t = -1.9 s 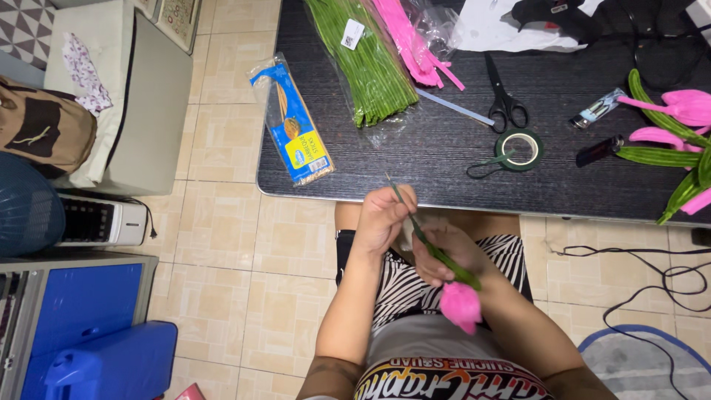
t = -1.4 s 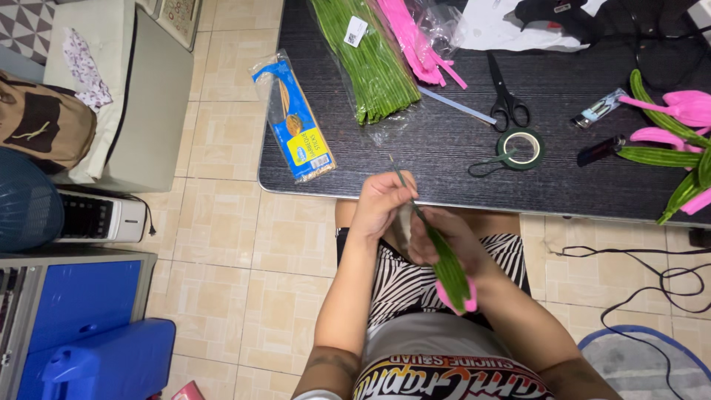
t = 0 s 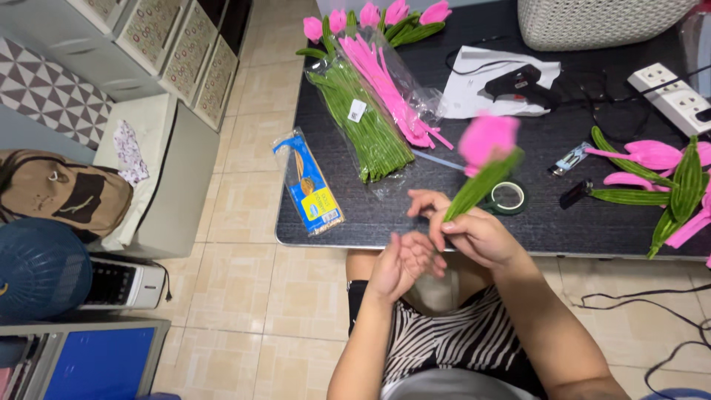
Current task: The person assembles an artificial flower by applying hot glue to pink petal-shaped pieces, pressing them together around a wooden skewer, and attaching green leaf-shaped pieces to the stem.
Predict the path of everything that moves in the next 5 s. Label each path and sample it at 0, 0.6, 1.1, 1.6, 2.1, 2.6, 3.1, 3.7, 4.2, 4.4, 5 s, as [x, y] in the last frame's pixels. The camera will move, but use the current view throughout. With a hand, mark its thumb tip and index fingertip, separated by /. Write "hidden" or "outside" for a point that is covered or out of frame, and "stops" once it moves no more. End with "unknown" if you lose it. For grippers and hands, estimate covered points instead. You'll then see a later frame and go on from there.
pink tulip with green leaves and stem: [480, 172] [439, 176] [440, 174] [444, 181] [460, 188] [439, 195] [453, 197] [448, 202] [466, 206] [455, 204] [403, 186]
left hand: [395, 230]/[430, 244] [432, 237]/[431, 229] [432, 235]/[429, 227] [434, 237]/[429, 231] [443, 239]/[443, 237] [429, 247]/[433, 244] [435, 245]/[440, 239] [434, 248]/[438, 240] [440, 254]/[440, 243] [441, 254]/[443, 245] [415, 234]/[403, 203]
right hand: [447, 227]/[439, 244] [441, 215]/[462, 196] [444, 218]/[456, 200] [442, 232]/[435, 221] [446, 234]/[446, 222] [551, 183]/[544, 173] [435, 236]/[420, 225] [438, 231]/[430, 224] [489, 187]/[483, 186] [490, 179]/[492, 191] [433, 255]/[424, 261]

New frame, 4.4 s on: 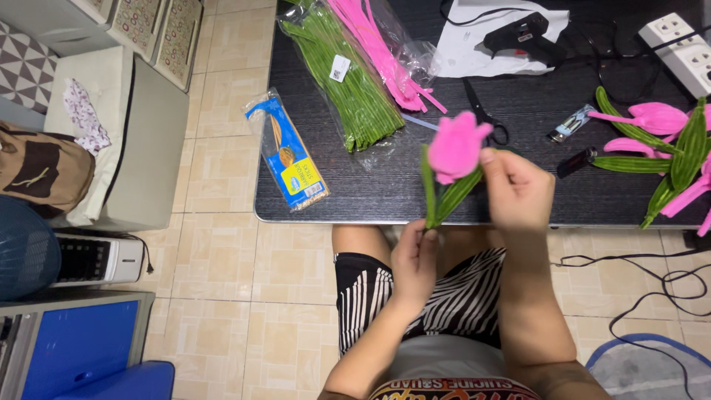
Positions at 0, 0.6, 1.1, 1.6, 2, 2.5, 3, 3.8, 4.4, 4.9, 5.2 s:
pink tulip with green leaves and stem: [448, 180] [392, 161] [374, 176] [383, 177] [367, 197] [364, 206] [366, 188] [373, 212] [381, 199] [382, 199] [373, 212]
left hand: [432, 234]/[434, 224] [405, 215]/[392, 180] [394, 220]/[384, 200] [410, 232]/[412, 222] [367, 228]/[374, 225] [311, 214]/[330, 228] [339, 229]/[338, 169] [363, 191]/[352, 177] [305, 183]/[385, 175] [380, 218]/[409, 232] [395, 207]/[404, 223]
right hand: [487, 153]/[488, 166] [424, 235]/[414, 241] [415, 242]/[408, 254] [421, 241]/[410, 247] [413, 247]/[407, 258] [409, 252]/[403, 261] [405, 241]/[396, 247] [418, 244]/[410, 245] [418, 252]/[405, 253] [423, 252]/[409, 247] [418, 257]/[410, 256]

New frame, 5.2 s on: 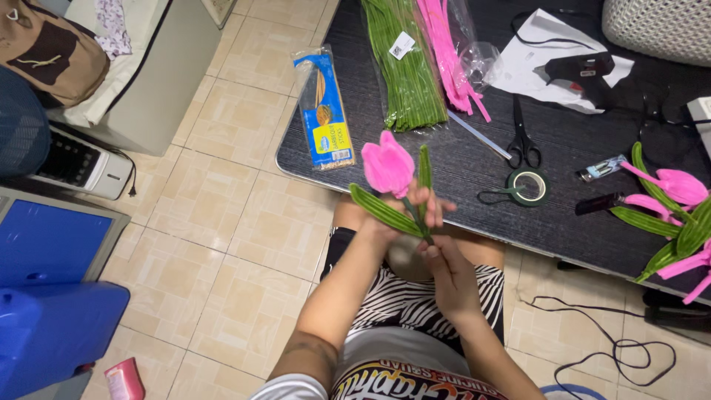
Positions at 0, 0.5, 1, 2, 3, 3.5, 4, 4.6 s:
pink tulip with green leaves and stem: [401, 194] [405, 206] [418, 177] [377, 203] [368, 219] [417, 224] [410, 244] [533, 51]
left hand: [425, 195]/[427, 214] [371, 124]/[403, 124] [406, 220]/[412, 203] [355, 212]/[356, 196] [384, 178]/[398, 199] [325, 174]/[378, 140] [358, 249]/[409, 192] [406, 171]/[407, 112]
right hand: [432, 250]/[422, 247] [430, 260]/[421, 253] [436, 240]/[421, 242] [415, 263]/[402, 265] [416, 268]/[407, 261] [432, 256]/[429, 247] [434, 256]/[428, 246] [505, 153]/[496, 137]

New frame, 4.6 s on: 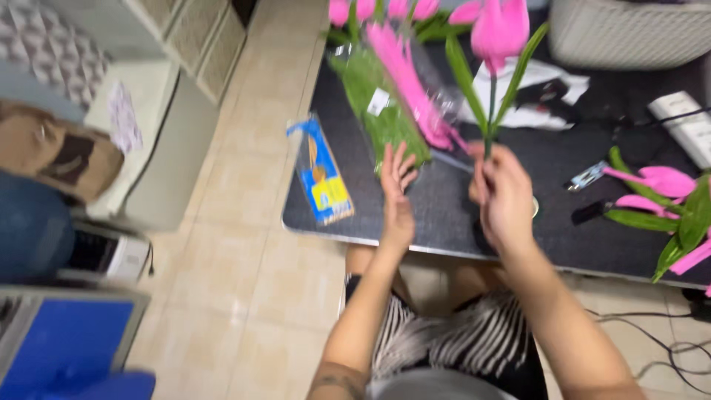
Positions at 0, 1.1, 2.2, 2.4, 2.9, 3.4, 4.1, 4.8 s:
pink tulip with green leaves and stem: [495, 72] [480, 12] stops
pink pipe-cleaner petal: [667, 181] [667, 181] [667, 181] [667, 181] [662, 164] [540, 215] [484, 210] [444, 193]
left hand: [394, 203]/[387, 145] [451, 177]/[438, 184] [543, 251]/[541, 246] [548, 260]/[550, 255] [554, 262]/[553, 256] [548, 217]/[552, 193] [504, 196]/[513, 184] [447, 182]/[455, 174]
right hand: [488, 169]/[476, 155] [491, 147]/[485, 146] outside outside [684, 169]/[688, 161] [564, 231]/[568, 222] [505, 229]/[496, 232] [514, 215]/[505, 209]

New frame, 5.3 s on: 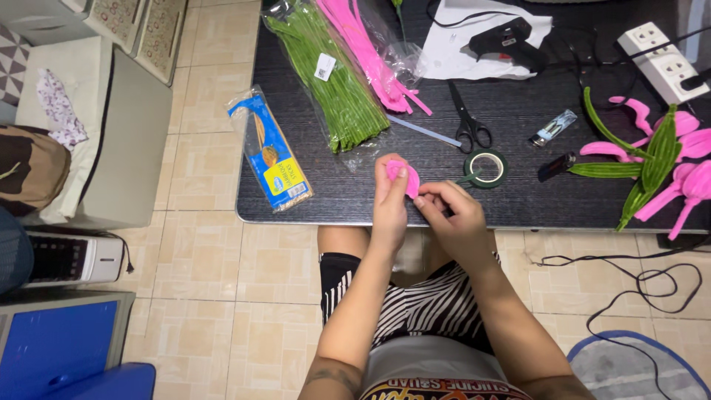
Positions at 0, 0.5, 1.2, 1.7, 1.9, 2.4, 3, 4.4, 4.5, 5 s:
pink pipe-cleaner petal: [403, 178] [424, 68] [410, 61] [415, 64] [416, 65] [416, 65] [415, 64] [408, 60] stops
black hot glue gun: [505, 41] [504, 42] [491, 52] [482, 58] [481, 57] [478, 57] [476, 56] [463, 54] [463, 54] [473, 33]
left hand: [402, 169]/[403, 161] [430, 62]/[430, 56] [413, 59]/[411, 54] [417, 65]/[418, 60] [417, 66]/[418, 61] [419, 67]/[420, 62] [416, 66]/[417, 60] [408, 62]/[408, 56] stops
right hand: [417, 200]/[418, 189] [509, 55]/[533, 28] [484, 77]/[483, 58] [475, 87]/[482, 79] [475, 87]/[479, 78] [475, 89]/[483, 80] [475, 91]/[486, 84] [470, 102]/[475, 90] [469, 101]/[475, 91] [489, 81]/[496, 72]

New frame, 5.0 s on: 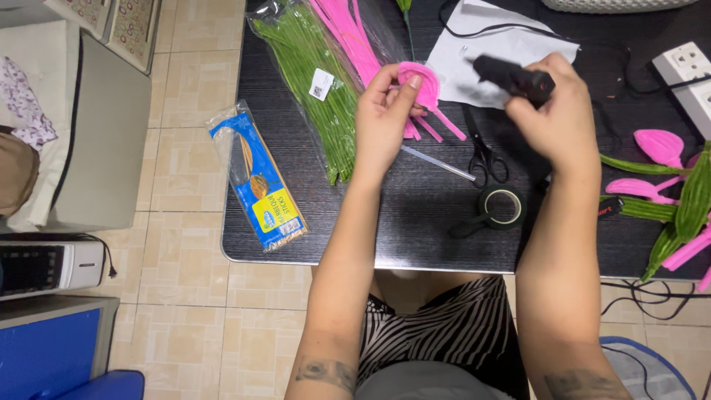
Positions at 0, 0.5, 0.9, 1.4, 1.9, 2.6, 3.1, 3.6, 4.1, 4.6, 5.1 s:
pink pipe-cleaner petal: [419, 83] [417, 86] [438, 94] [468, 126] [476, 174] [489, 189] [487, 184] [485, 181] [504, 184] [493, 179] [500, 177]
black hot glue gun: [512, 78] [519, 65] [517, 122] stops
pink pipe-cleaner petal: [660, 147] [660, 147] [660, 147] outside [543, 188] [525, 189] [516, 188] [512, 185] [530, 181] [522, 179] [523, 185]
left hand: [416, 80]/[419, 72] [416, 80]/[417, 72] [439, 88]/[441, 84] [474, 125]/[473, 114] [484, 176]/[480, 166] [495, 188]/[497, 178] [492, 183]/[493, 172] [492, 179]/[493, 168] [495, 208]/[466, 146] [483, 208]/[489, 205] [493, 211]/[493, 214]
right hand: [511, 103]/[520, 92] [513, 88]/[534, 61] [677, 153]/[681, 145] outside [549, 188]/[561, 183] [527, 189]/[549, 193] [522, 199]/[542, 189] [521, 196]/[540, 190] [531, 192]/[558, 185] [527, 189]/[556, 187] [527, 196]/[554, 194]

